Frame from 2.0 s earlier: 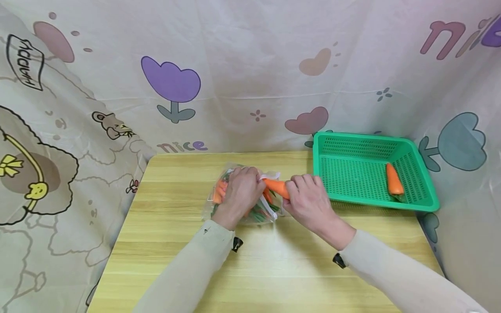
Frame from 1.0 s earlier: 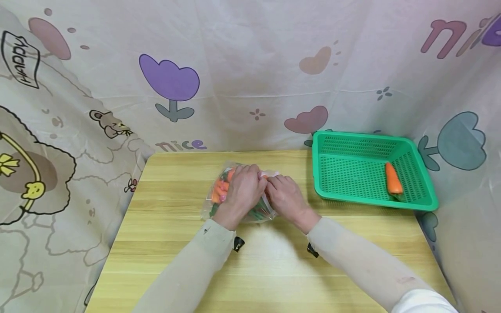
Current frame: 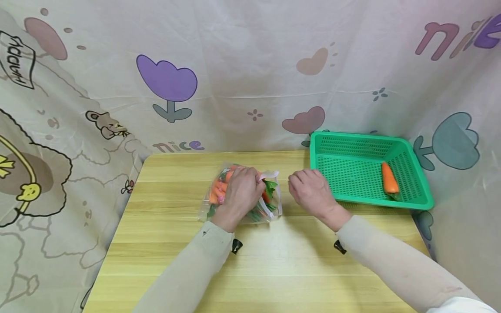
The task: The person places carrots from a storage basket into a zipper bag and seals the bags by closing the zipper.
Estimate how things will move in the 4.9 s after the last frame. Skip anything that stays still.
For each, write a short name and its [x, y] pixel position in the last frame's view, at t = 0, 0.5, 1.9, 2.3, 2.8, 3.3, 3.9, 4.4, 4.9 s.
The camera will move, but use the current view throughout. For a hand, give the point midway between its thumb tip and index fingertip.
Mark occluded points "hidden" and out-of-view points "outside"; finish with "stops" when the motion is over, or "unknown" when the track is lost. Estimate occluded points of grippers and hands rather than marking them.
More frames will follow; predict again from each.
orange carrot with green top: [390, 180] [390, 180] [387, 176] [388, 174] [391, 171] [393, 167] [389, 161] [378, 157] [353, 149]
right hand: [287, 181] [332, 170] [388, 174] [388, 177] [395, 174] [399, 166] [394, 162] [382, 155] [362, 150]

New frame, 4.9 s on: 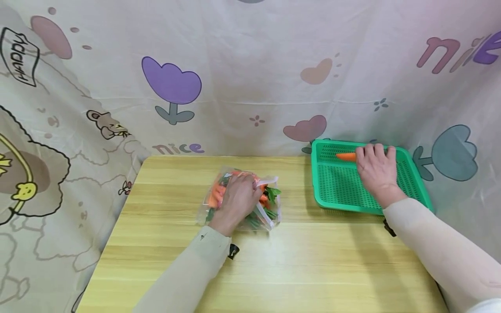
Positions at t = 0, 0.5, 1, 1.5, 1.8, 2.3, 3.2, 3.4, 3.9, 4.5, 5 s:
clear zipper bag of carrots: [240, 201] [240, 200] [240, 200] [239, 200] [238, 200] [236, 200] [237, 201] [235, 202] [260, 214] [258, 224] [252, 222]
orange carrot with green top: [355, 157] [331, 155] [308, 173] [276, 192] [265, 193] hidden hidden hidden hidden hidden hidden
left hand: [250, 192] [251, 192] [251, 189] [254, 187] [254, 186] [252, 185] [249, 185] [244, 183] [228, 192] [231, 176] [215, 182]
right hand: [363, 159] [345, 152] [322, 171] [281, 192] [262, 192] [257, 200] [278, 214] [271, 216] [264, 176] [269, 188] [290, 211]

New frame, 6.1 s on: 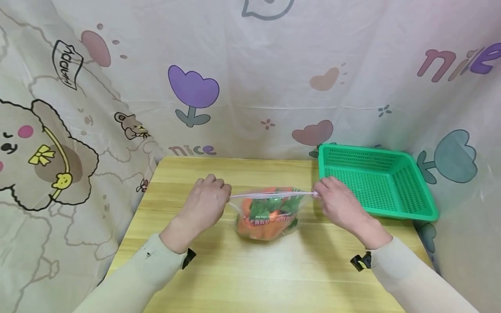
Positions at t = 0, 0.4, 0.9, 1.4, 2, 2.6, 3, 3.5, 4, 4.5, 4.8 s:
left hand: [220, 199] [223, 196] [226, 203] [230, 198] [232, 200] [228, 201] [223, 193] [222, 192] [220, 198] [220, 199] [216, 198]
right hand: [309, 196] [308, 195] [303, 201] [300, 201] [302, 200] [304, 205] [308, 196] [310, 194] [305, 199] [311, 200] [321, 200]

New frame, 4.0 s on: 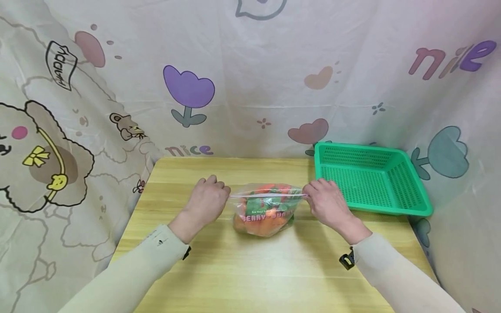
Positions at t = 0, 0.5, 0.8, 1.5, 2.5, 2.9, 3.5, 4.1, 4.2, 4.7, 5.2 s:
left hand: [217, 197] [216, 198] [212, 197] [208, 191] [205, 188] [202, 187] [204, 184] [244, 202] [264, 209] [299, 207] [299, 206]
right hand: [301, 197] [307, 197] [316, 197] [307, 199] [300, 198] [299, 198] [299, 201] [300, 205] [301, 206] stops

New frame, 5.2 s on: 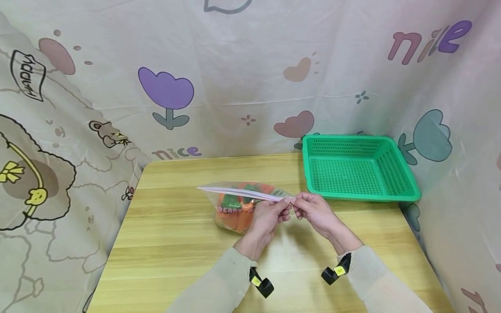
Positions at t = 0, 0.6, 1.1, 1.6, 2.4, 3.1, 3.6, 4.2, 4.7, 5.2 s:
clear zipper bag of carrots: [245, 208] [247, 208] [246, 207] [248, 206] [257, 203] stops
left hand: [286, 202] [275, 195] [271, 193] [269, 190] [249, 187] [243, 188] [242, 187] [237, 186] [232, 185] [228, 184]
right hand: [289, 205] [291, 195] [284, 192] [288, 191] [298, 185] [297, 189] [298, 187] stops

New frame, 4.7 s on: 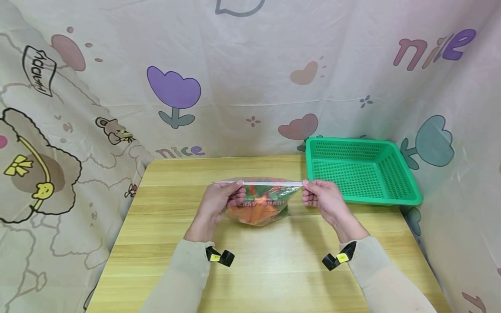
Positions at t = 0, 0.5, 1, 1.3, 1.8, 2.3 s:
left hand: [236, 185] [233, 184] [223, 183] [217, 181] [212, 182] [209, 177]
right hand: [299, 186] [299, 186] [301, 185] [302, 184] [303, 187] [293, 176]

